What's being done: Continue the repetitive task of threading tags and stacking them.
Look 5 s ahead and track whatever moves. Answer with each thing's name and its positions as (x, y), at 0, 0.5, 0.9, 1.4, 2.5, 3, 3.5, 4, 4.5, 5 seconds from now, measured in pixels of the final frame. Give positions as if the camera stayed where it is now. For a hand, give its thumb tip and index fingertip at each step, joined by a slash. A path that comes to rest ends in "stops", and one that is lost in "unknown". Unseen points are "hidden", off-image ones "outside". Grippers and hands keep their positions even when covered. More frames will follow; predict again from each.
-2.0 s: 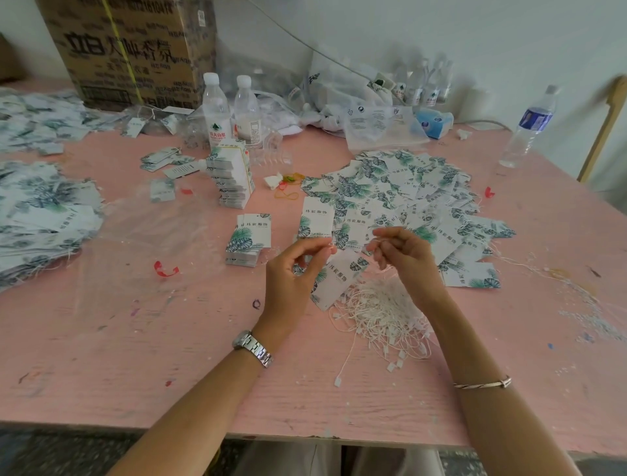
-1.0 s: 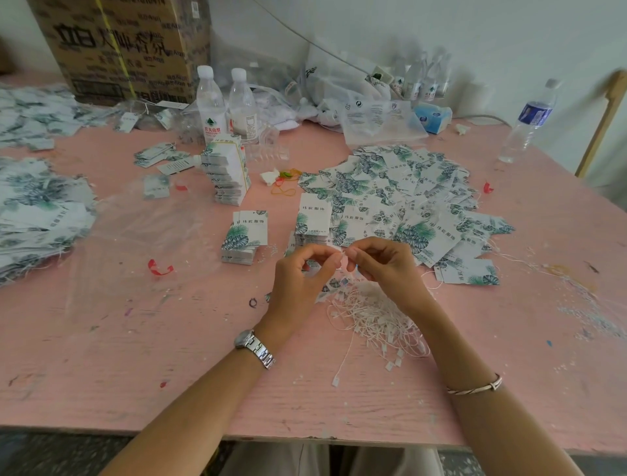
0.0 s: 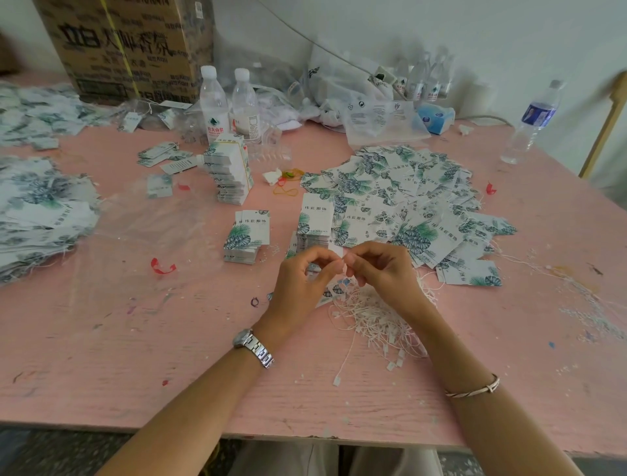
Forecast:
pair of floral tags on white string: (332, 289) (334, 293) (334, 291) (331, 291) (333, 291) (334, 290) (329, 266) (348, 246) (455, 215) (447, 240)
left hand: (342, 264)/(342, 265) (340, 267)/(336, 268) (342, 260)/(333, 253) (339, 260)/(332, 259) (332, 252)/(333, 258) (338, 262)/(342, 250) (315, 240)/(313, 233) (312, 239)/(306, 236) (338, 268)/(339, 264) (335, 270)/(341, 261)
right hand: (347, 256)/(343, 260) (344, 263)/(342, 269) (347, 256)/(343, 263) (354, 249)/(353, 262) (347, 254)/(345, 264) (385, 226)/(381, 236) (359, 243)/(353, 243) (364, 244)/(364, 236) (434, 233)/(446, 220) (414, 235)/(424, 229)

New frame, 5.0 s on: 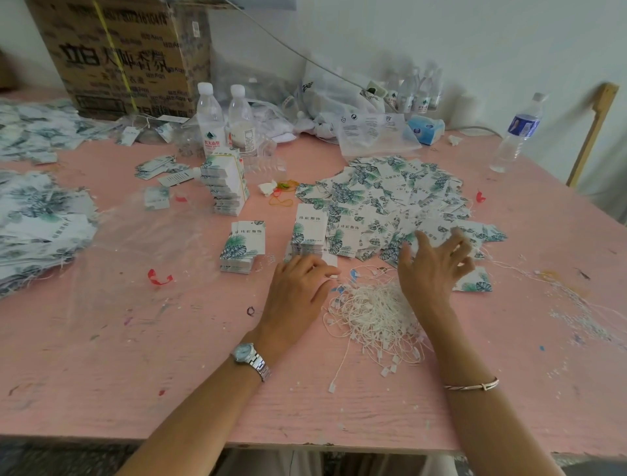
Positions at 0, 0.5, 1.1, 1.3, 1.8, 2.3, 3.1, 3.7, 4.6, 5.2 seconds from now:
white tag string: hidden hidden (342, 270) (349, 276) (342, 253) (378, 252) (378, 248) (343, 273) (348, 260) (350, 259)
left hand: (330, 278)/(335, 269) (328, 279)/(333, 268) (340, 272)/(339, 258) (345, 281)/(345, 277) (310, 256)/(311, 260) (335, 274)/(331, 285) (345, 287)/(347, 276) (341, 275)/(337, 271) (294, 249)/(298, 235) (297, 239)/(299, 242)
right hand: (406, 243)/(415, 237) (343, 277)/(349, 280) (341, 267)/(341, 273) (345, 268)/(346, 274) (367, 247)/(364, 255) (407, 222)/(397, 231) (387, 231)/(387, 247) (341, 271)/(342, 280) (349, 259)/(347, 261) (351, 256)/(351, 259)

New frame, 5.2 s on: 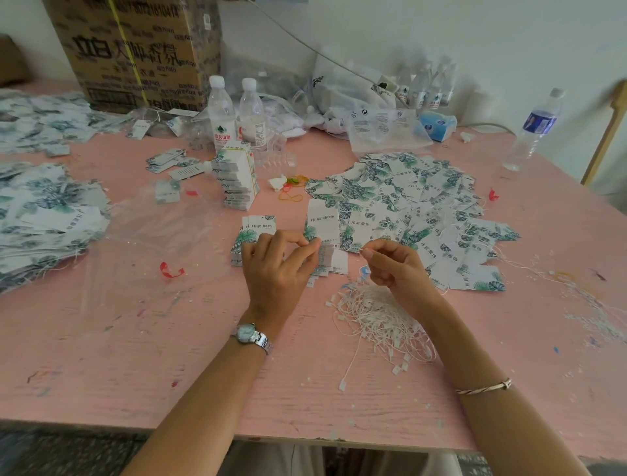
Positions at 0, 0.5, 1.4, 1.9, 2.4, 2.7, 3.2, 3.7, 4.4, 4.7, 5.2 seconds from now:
floral paper tag: (322, 224) (363, 251) (347, 282) (340, 287) (340, 282) (341, 282) (340, 289) (347, 294) (343, 297) stops
floral paper tag: (255, 228) (255, 228) (255, 228) (255, 228) (255, 228) (255, 228) (255, 228) (260, 229) (261, 232) (261, 228) (325, 231)
white tag string: (362, 255) (376, 244) (364, 250) (350, 250) (347, 255) (344, 252) (342, 252) (355, 254) stops
left hand: (310, 234)/(311, 238) (356, 269)/(345, 276) (338, 254)/(341, 240) (339, 257)/(340, 246) (339, 257)/(337, 255) (335, 258)/(332, 253) (323, 247)/(321, 250) (280, 256)/(274, 237) (269, 250)/(260, 240) (262, 237)/(259, 235) (314, 237)/(305, 244)
right hand: (363, 252)/(363, 255) (378, 239)/(379, 243) (361, 251)/(358, 254) (354, 257)/(345, 255) (357, 251)/(345, 257) (346, 258)/(339, 246) (352, 256)/(349, 259) (360, 251)/(357, 253) stops

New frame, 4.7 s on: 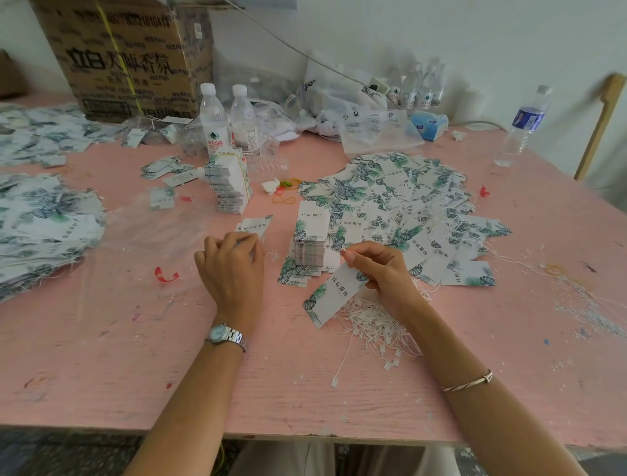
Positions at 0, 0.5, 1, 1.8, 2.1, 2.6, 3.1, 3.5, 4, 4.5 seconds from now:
floral paper tag: (333, 295) (332, 296) (337, 299) (344, 291) (323, 308) (319, 309) (318, 307) (328, 294) (326, 291) (330, 286)
floral paper tag: (252, 231) (312, 231) (333, 245) (324, 274) (330, 278) (331, 282) (330, 284) (325, 290) (320, 288) (324, 281)
white tag string: (341, 253) (341, 253) (345, 251) (348, 245) (346, 250) (342, 252) (339, 254) (343, 258) (332, 262) (334, 258)
left hand: (254, 240)/(251, 238) (303, 238)/(294, 245) (343, 266)/(334, 266) (316, 248)/(318, 235) (324, 253)/(327, 241) (327, 253)/(332, 242) (332, 258)/(331, 251) (319, 259)/(316, 260) (302, 247)/(303, 251) (306, 245)/(311, 239)
right hand: (345, 253)/(343, 257) (347, 251)/(345, 255) (346, 252)/(345, 252) (351, 246)/(351, 247) (343, 257)/(340, 256) (343, 257)/(338, 251) (344, 262)/(338, 254) (360, 252)/(354, 249) (350, 264)/(347, 266) (355, 252)/(358, 257)

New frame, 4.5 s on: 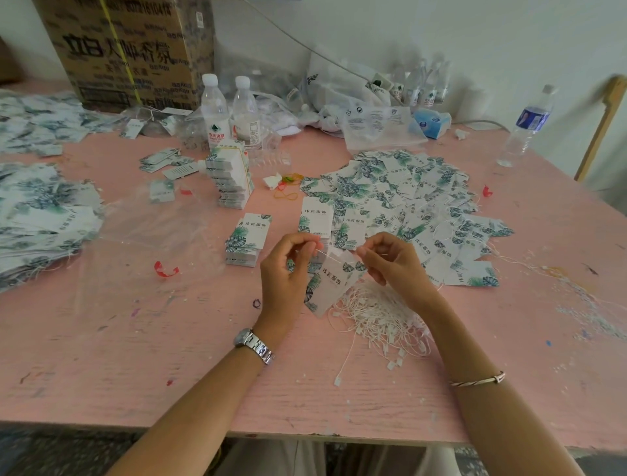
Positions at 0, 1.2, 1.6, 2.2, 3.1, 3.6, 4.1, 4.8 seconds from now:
floral paper tag: (328, 279) (329, 279) (330, 276) (331, 276) (333, 284) (334, 289) (335, 292) (328, 281)
white tag string: (338, 255) (347, 251) (343, 252) (344, 252) (343, 258) (343, 266) (344, 270) (343, 252)
left hand: (310, 242)/(316, 236) (337, 258)/(337, 255) (339, 258)/(338, 253) (337, 260)/(337, 255) (339, 265)/(340, 262) (346, 270)/(343, 270) (343, 273)/(340, 273) (322, 243)/(332, 248)
right hand: (359, 250)/(361, 255) (363, 247)/(354, 242) (353, 253)/(348, 253) (355, 251)/(347, 246) (344, 257)/(345, 260) (346, 258)/(347, 268) (344, 261)/(345, 270) (355, 244)/(350, 256)

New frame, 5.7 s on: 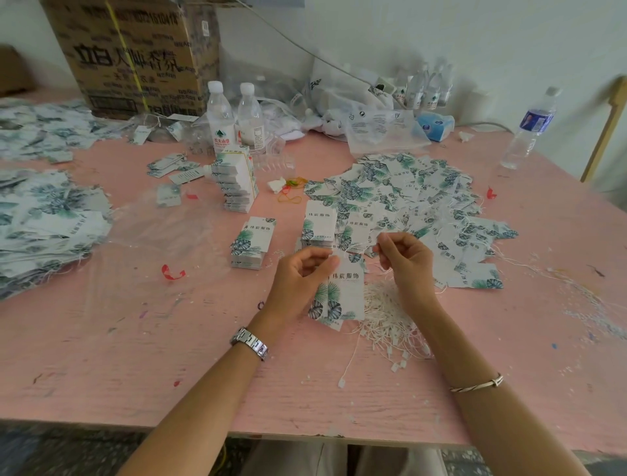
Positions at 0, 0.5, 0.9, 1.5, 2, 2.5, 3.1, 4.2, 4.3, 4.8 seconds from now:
floral paper tag: (333, 297) (335, 279) (385, 239) (434, 245) (438, 248) hidden hidden hidden hidden hidden
floral paper tag: (346, 287) (329, 270) (381, 237) (431, 244) (435, 245) hidden hidden hidden hidden hidden
white tag string: hidden hidden hidden hidden hidden (351, 272) (388, 262) (345, 258) (343, 258) (343, 253)
tangle of white strings: (386, 318) (386, 318) (386, 318) (386, 318) (386, 318) (386, 318) (382, 314) (362, 312) stops
left hand: (337, 260)/(336, 254) (315, 243)/(312, 251) (312, 240)/(315, 252) (345, 285)/(355, 276) (347, 272)/(343, 267) (350, 279)/(351, 279) (346, 279)/(346, 282) (341, 261)/(339, 251) (339, 260)/(338, 250) (328, 254)/(330, 257)
right hand: (381, 236)/(377, 241) (345, 265)/(347, 248) (394, 234)/(392, 230) (427, 243)/(438, 240) (368, 244)/(365, 251) (352, 257)/(356, 262) (426, 224)/(421, 233) (350, 260)/(349, 266) (347, 262)/(346, 267) (355, 253)/(353, 259)

